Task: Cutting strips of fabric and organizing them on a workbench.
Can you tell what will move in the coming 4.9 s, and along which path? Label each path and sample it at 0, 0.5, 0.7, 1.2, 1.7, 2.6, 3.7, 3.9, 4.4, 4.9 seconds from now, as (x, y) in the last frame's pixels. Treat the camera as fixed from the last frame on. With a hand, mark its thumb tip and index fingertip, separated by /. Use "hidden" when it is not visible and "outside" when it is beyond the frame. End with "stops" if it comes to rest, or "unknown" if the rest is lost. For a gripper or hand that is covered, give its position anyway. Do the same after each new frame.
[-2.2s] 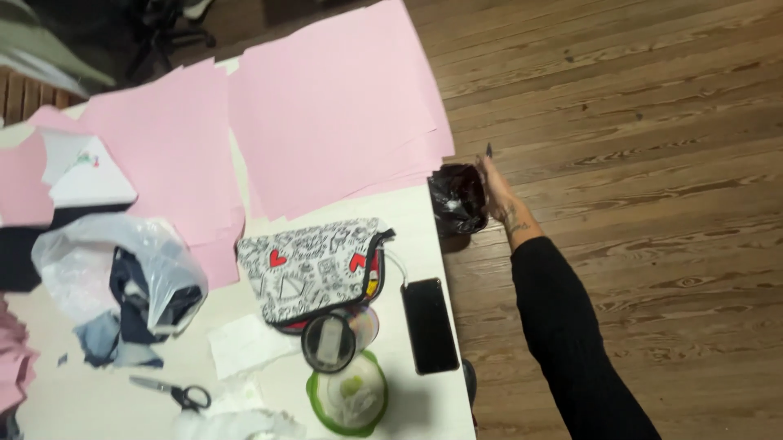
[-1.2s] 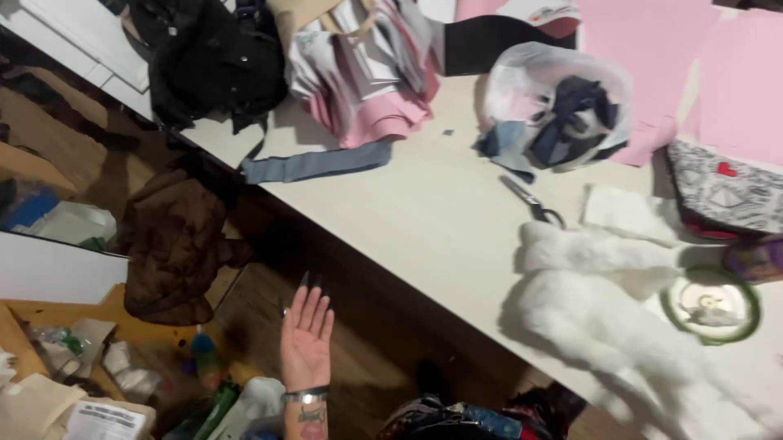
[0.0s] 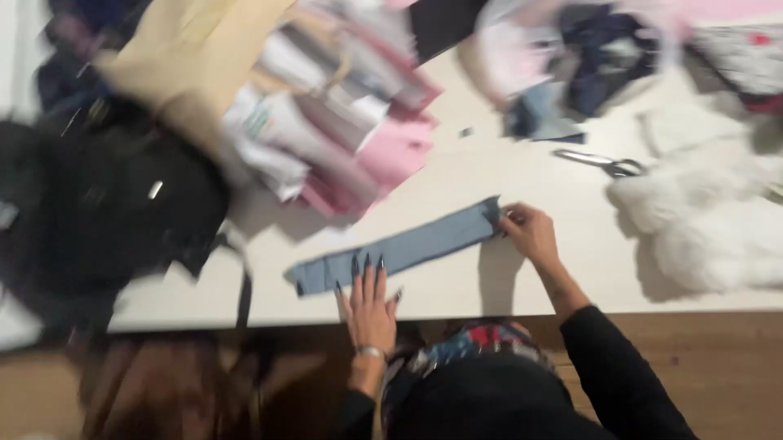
long blue denim strip: (422, 241) (478, 247) (483, 248) (486, 247) (478, 244) (487, 249) stops
black-handled scissors: (603, 163) (603, 163) (603, 163) (603, 163) (603, 163) (603, 163) (621, 184) (639, 189) (609, 254) (435, 331)
left hand: (393, 297)/(382, 271) (485, 278)/(496, 251) (506, 265)/(523, 238) (508, 264)/(519, 236) (514, 260)/(521, 227) (380, 293)/(367, 261) (400, 300)/(399, 278) (382, 299)/(380, 277) (362, 304)/(344, 306) (390, 294)/(393, 275)
right hand: (500, 224)/(501, 216) (576, 261)/(592, 249) (556, 260)/(568, 242) (552, 242)/(556, 239) (546, 246)/(559, 236) (622, 209)/(624, 199) (638, 204)/(643, 199) (655, 196)/(652, 203) (630, 291)/(616, 289) (442, 356)/(449, 371)

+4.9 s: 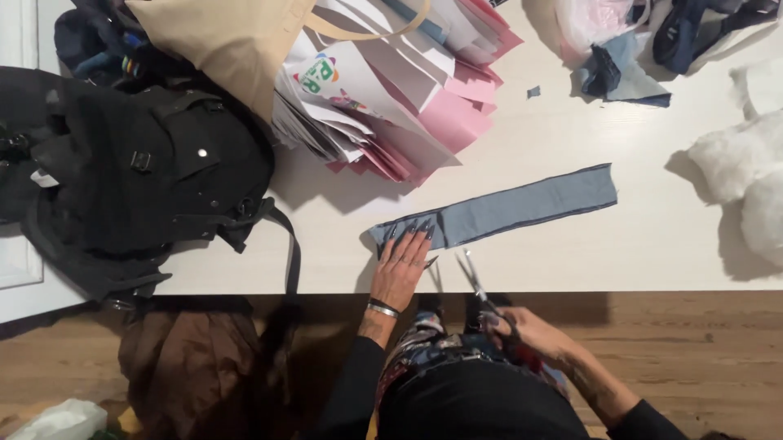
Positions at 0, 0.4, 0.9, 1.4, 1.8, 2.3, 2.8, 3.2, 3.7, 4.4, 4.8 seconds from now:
black-handled scissors: (480, 295) (461, 283) (457, 267) (457, 270) (451, 257) (450, 254) (451, 272) (595, 299) (691, 216) (708, 201) (708, 201)
short dark denim offcut: hidden hidden hidden hidden hidden hidden (386, 235) (344, 288) (453, 219) (740, 83) (630, 17)
left hand: (425, 258)/(430, 238) (425, 252)/(429, 233) (426, 253)/(429, 233) (425, 254)/(428, 234) (424, 255)/(426, 233) (422, 257)/(425, 237) (403, 271)/(400, 248) (342, 304)/(354, 297) (469, 217)/(465, 200) (643, 155)/(643, 121) (556, 206)/(562, 184)
right hand: (488, 320)/(493, 334) (455, 305)/(466, 322) (447, 287)/(460, 300) (446, 292)/(463, 306) (439, 271)/(454, 291) (437, 267)/(453, 288) (445, 291)/(462, 312) (596, 332)/(592, 324) (679, 244)/(698, 243) outside (736, 63)/(754, 28)

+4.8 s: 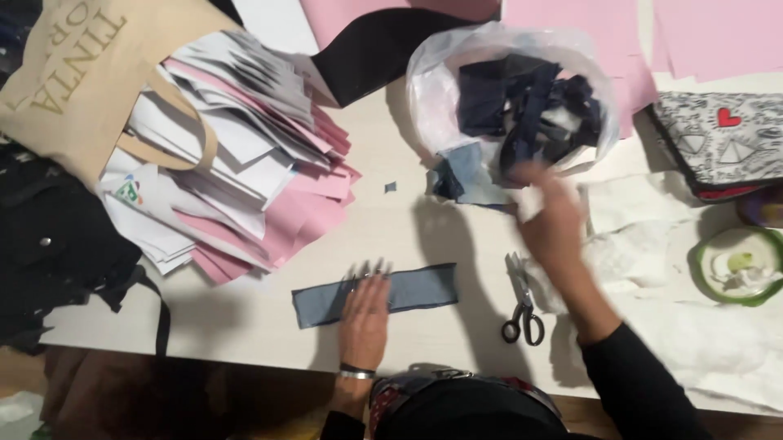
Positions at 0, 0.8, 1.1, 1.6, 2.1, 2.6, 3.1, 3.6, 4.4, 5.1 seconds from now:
light blue jagged denim scrap: (466, 176) (466, 176) (466, 176) (466, 176) (466, 176) (466, 176) (460, 186) (560, 152) (523, 227) (523, 227)
bunch of dark navy denim scraps: (548, 119) (548, 119) (548, 119) (548, 119) (548, 119) (548, 119) (548, 119) (548, 119) (545, 136) (581, 168)
left hand: (384, 300)/(387, 281) (360, 328)/(356, 295) (337, 328)/(330, 300) (302, 300)/(300, 278) (297, 305)/(299, 290) (295, 308)/(297, 289) (328, 333)/(333, 303) (323, 326)/(325, 297) (388, 266)/(396, 244) (525, 86)/(522, 71)
right hand: (511, 199)/(511, 176) (448, 314)/(447, 274) (449, 326)/(451, 289) (453, 297)/(445, 264) (438, 297)/(437, 276) (439, 294)/(438, 277) (461, 216)/(476, 188) (596, 167)/(612, 153) (526, 157)/(541, 143) (587, 184)/(622, 177)

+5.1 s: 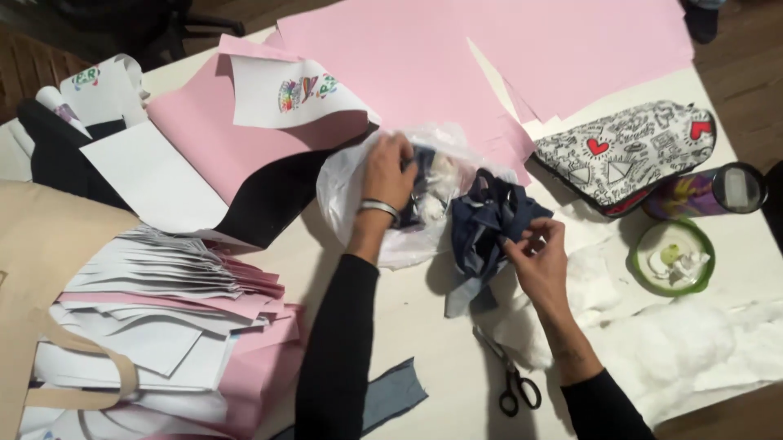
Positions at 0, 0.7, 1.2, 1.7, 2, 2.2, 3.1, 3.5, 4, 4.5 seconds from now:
wide blue denim scrap: (416, 171) (413, 259) (388, 285) (429, 301) (472, 307) (475, 296) (435, 285) stops
small blue-grey denim scrap: hidden hidden hidden hidden hidden hidden (385, 217) (421, 275) (416, 347) outside
left hand: (414, 169)/(405, 160) (379, 234)/(370, 200) (368, 299)/(356, 290) (373, 300)/(370, 284) (400, 223)/(411, 205) (397, 209)/(406, 190) (366, 228)/(363, 209) (397, 295)/(390, 266) (379, 348)/(400, 369) outside
right hand: (504, 242)/(532, 225) (443, 256)/(431, 223) (429, 266)/(425, 277) (462, 295)/(458, 300) (503, 275)/(499, 291) (508, 279)/(510, 296) (492, 240)/(505, 225) (436, 262)/(436, 264) (450, 328)/(452, 338) (427, 429)/outside

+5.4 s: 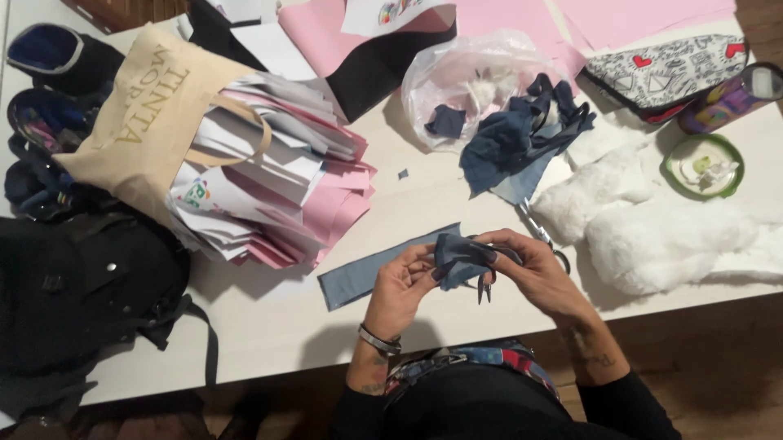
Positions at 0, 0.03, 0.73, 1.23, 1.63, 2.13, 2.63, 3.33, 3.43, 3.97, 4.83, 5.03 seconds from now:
small blue-grey denim scrap: (461, 260) (460, 262) (431, 278) (432, 281) (439, 264) (441, 253) (424, 243) (431, 243) (431, 243) (426, 245) (432, 254) (446, 258)
left hand: (440, 271)/(440, 245) (438, 273)/(440, 248) (400, 276)/(412, 254) (412, 275)/(420, 264) (415, 270)/(422, 256) (416, 260)/(425, 250) (409, 253)/(420, 238) (401, 252)/(404, 233) (401, 251)/(403, 232) (404, 258)/(399, 245) (407, 275)/(412, 255) (416, 266)/(421, 255)
right hand: (487, 254)/(472, 242) (487, 259)/(471, 248) (463, 289)/(449, 283) (448, 295)/(438, 280) (454, 252)/(452, 248) (444, 238)/(442, 235) (430, 256)/(422, 258) (460, 229)/(451, 207) (458, 233)/(450, 220) (452, 241)/(451, 239) (469, 247)/(467, 253) (481, 259)/(473, 249)

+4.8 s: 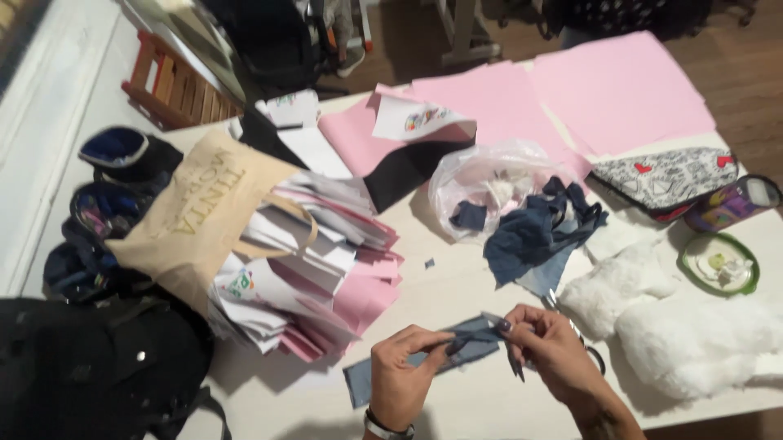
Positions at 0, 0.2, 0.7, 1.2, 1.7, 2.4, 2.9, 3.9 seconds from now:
small blue-grey denim scrap: (471, 336) (482, 341) (502, 277) (502, 231) (524, 242) (541, 305) (528, 317) (527, 328)
left hand: (450, 358)/(455, 337) (454, 350)/(459, 337) (478, 287)/(484, 267) (479, 233)/(482, 226) (491, 253)/(506, 233) (510, 327)/(535, 305) (501, 342)/(521, 313) (520, 326)/(518, 336)
right hand: (506, 329)/(503, 335) (516, 342)/(506, 332) (532, 274)/(524, 269) (523, 224)/(521, 223) (519, 216)/(513, 243) (543, 301)/(550, 318) (543, 311)/(534, 317) (550, 329)/(543, 329)

